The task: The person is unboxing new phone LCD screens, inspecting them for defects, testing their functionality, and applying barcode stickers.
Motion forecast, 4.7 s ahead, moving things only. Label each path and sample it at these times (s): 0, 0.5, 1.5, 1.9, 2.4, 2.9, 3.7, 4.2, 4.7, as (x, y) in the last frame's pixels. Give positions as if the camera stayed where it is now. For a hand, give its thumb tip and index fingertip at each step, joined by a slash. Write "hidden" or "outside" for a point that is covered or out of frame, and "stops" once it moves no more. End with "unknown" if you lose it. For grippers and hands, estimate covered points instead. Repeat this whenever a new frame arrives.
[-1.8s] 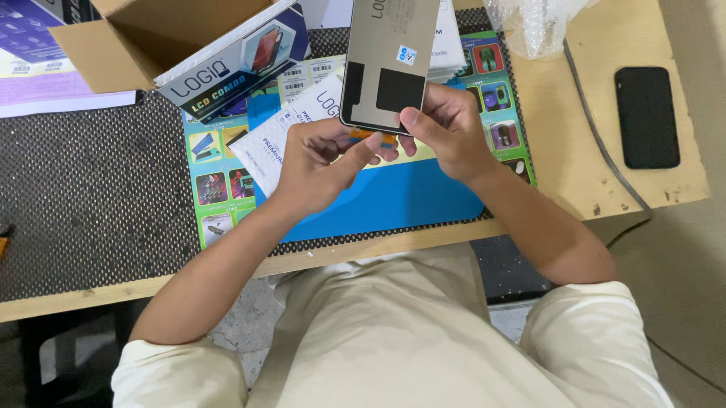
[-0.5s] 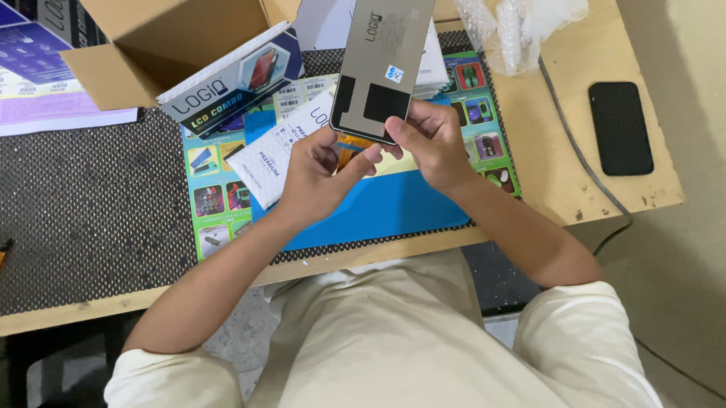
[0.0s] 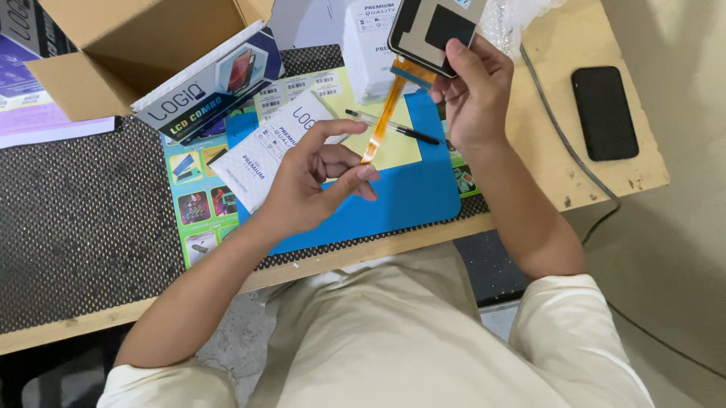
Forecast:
phone LCD screen with orange flex cable: (437, 17) (371, 60) (319, 91) (319, 51) (365, 66) (345, 47) (314, 49) (303, 33) (344, 121)
clear LOGIQ protective film: hidden hidden hidden (319, 51) (365, 66) (339, 102) (341, 131) (329, 100) (350, 102)
left hand: (366, 173)/(366, 131) (358, 194)/(359, 176) (262, 113)/(264, 112) (259, 88)/(243, 97) (339, 132)/(334, 114) (316, 122)/(312, 112) (271, 143)/(262, 89) (268, 121)/(258, 59) (300, 131)/(315, 114)
right hand: (450, 47)/(440, 49) (384, 99)/(397, 122) (369, 111)/(383, 83) (402, 68)/(400, 59) (445, 29)/(442, 27) (359, 154)/(356, 154) (433, 115)/(426, 98) (426, 82)/(422, 82) (422, 59)/(418, 71)

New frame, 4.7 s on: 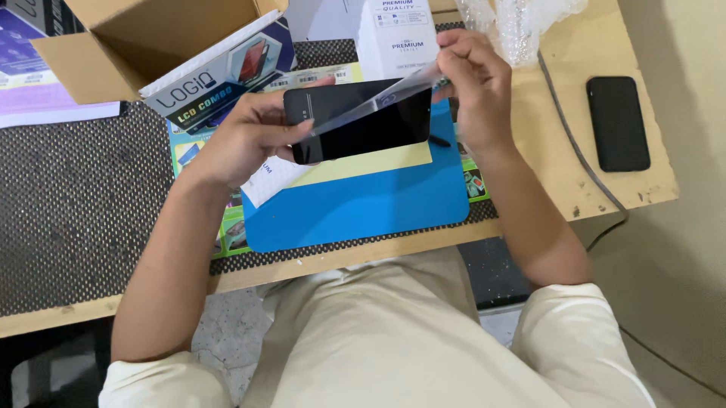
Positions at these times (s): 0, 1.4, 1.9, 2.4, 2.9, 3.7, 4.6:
phone LCD screen with orange flex cable: (358, 119) (338, 46) (360, 58) (370, 66) (379, 74) (325, 72) (180, 10)
clear LOGIQ protective film: (365, 100) (338, 46) (360, 58) (370, 66) (379, 74) hidden hidden
left hand: (313, 127)/(329, 110) (273, 73)/(310, 71) (307, 99)/(340, 97) (309, 105)/(335, 92) (298, 94)/(323, 118) (304, 106)/(309, 91) (191, 57)/(184, 36)
right hand: (441, 59)/(436, 71) (438, 62)/(427, 51) (373, 121)/(352, 88) (417, 67)/(404, 32) (439, 52)/(440, 34) (407, 115)/(376, 81) (298, 115)/(299, 112)

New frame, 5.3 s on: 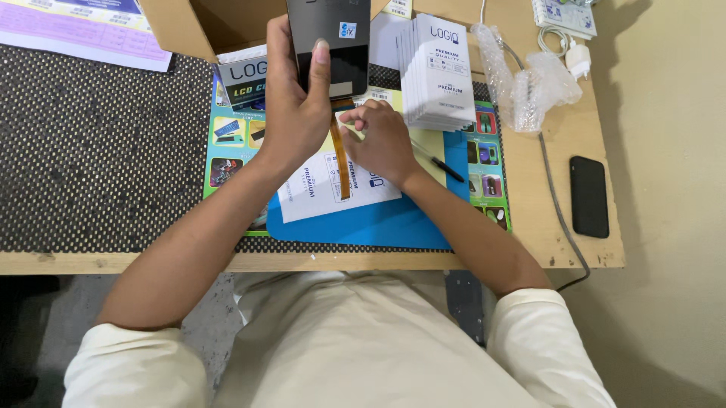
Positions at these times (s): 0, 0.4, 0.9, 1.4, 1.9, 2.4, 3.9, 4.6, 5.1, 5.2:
phone LCD screen with orange flex cable: (330, 23) (332, 20) (336, 25) (341, 30) (347, 29) (400, 60) (365, 177) (363, 185) stops
small white barcode sticker: hidden hidden hidden hidden (395, 70) (396, 80) (360, 172) (354, 181) stops
left hand: (320, 45)/(315, 26) (323, 45)/(316, 27) (326, 47)/(321, 29) (332, 52)/(324, 28) (339, 59)/(333, 36) (380, 107)/(376, 83) (349, 140)/(342, 136) (364, 170)/(343, 144) (354, 168)/(340, 146) (355, 169)/(340, 146)
right hand: (341, 127)/(341, 122) (343, 128)/(342, 118) (345, 128)/(341, 124) (332, 130)/(340, 123) (405, 75)/(409, 77) (410, 83)/(413, 84) (449, 176)/(455, 158) (370, 163)/(387, 158) (367, 153)/(386, 167) (367, 152)/(384, 167)

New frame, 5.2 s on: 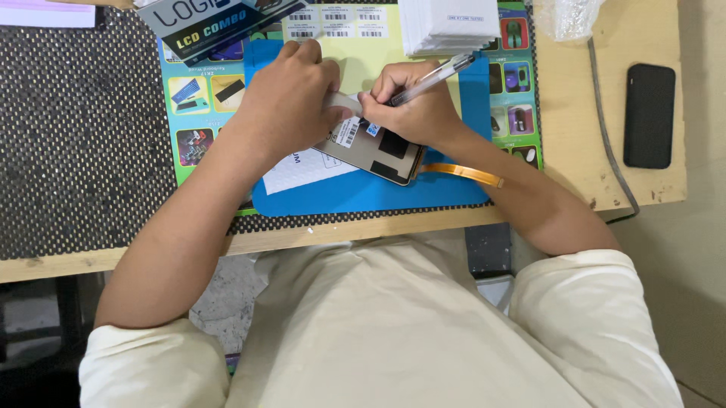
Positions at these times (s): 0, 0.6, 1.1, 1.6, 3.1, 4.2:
phone LCD screen with orange flex cable: (357, 136) (354, 137) (354, 135) (358, 133) outside outside
white LOGIQ paper sleeve: (312, 165) (312, 165) (312, 165) (312, 165) (345, 136) (388, 6)
clear pen with black grip: (422, 85) (418, 86) (418, 90) (421, 92) (440, 81) (440, 81)
small white barcode sticker: (348, 131) (348, 132) (348, 131) (348, 132) outside hidden
left hand: (348, 117)/(327, 90) (351, 115)/(327, 87) (349, 117)/(323, 84) (345, 118)/(327, 85) (378, 183)/(365, 91) (332, 26)/outside
right hand: (358, 95)/(380, 114) (358, 96)/(378, 110) (360, 95)/(383, 111) (362, 93)/(384, 111) outside (464, 19)/outside

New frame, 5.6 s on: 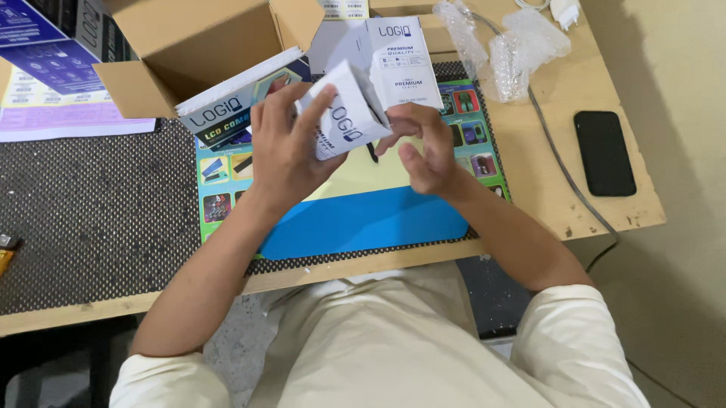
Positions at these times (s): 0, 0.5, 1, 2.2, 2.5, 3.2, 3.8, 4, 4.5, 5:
phone LCD screen with orange flex cable: hidden hidden (427, 91) (382, 69) (378, 75) (393, 76) (436, 55) (417, 65) (361, 101) (352, 137)
white LOGIQ paper sleeve: (335, 113) (335, 135) (313, 135) (307, 145) stops
left hand: (343, 136)/(331, 89) (342, 149)/(371, 116) (347, 142)/(351, 115) (346, 150)/(370, 166) (366, 158)/(374, 183) (357, 147)/(379, 165) (379, 183)/(380, 179) (372, 188)/(376, 181) (368, 167)/(362, 159) (353, 161)/(346, 151)
right hand: (400, 147)/(388, 114) (382, 135)/(376, 136) (479, 40)/(467, 72) (393, 128)/(383, 136) (394, 132)/(379, 140) (400, 123)/(399, 136) (453, 66)/(451, 83) (430, 76)/(431, 95) (375, 137)/(370, 147) (387, 140)/(365, 168)

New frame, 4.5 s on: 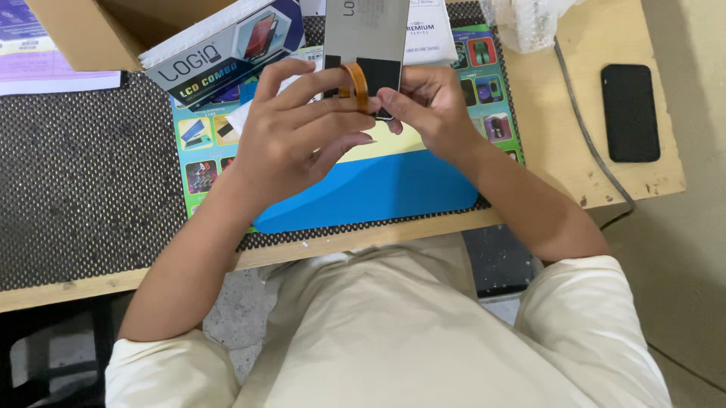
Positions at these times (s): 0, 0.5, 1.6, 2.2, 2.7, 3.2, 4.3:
phone LCD screen with orange flex cable: (365, 48) (355, 94) (388, 40) (390, 43) (293, 6) (348, 28) (366, 81)
clear LOGIQ protective film: hidden hidden (388, 40) (392, 43) (366, 49) (364, 83) (366, 68)
left hand: (374, 131)/(367, 122) (357, 124)/(349, 112) (343, 91)/(340, 58) (366, 110)/(363, 90) (305, 63)/(280, 11) (297, 95)/(293, 73) (305, 84)/(331, 75)
right hand: (380, 94)/(375, 105) (395, 98)/(368, 130) (471, 0)/outside (441, 17)/(445, 23) (468, 36)/(469, 36) (477, 75)/(466, 65) (457, 28)/(454, 32)

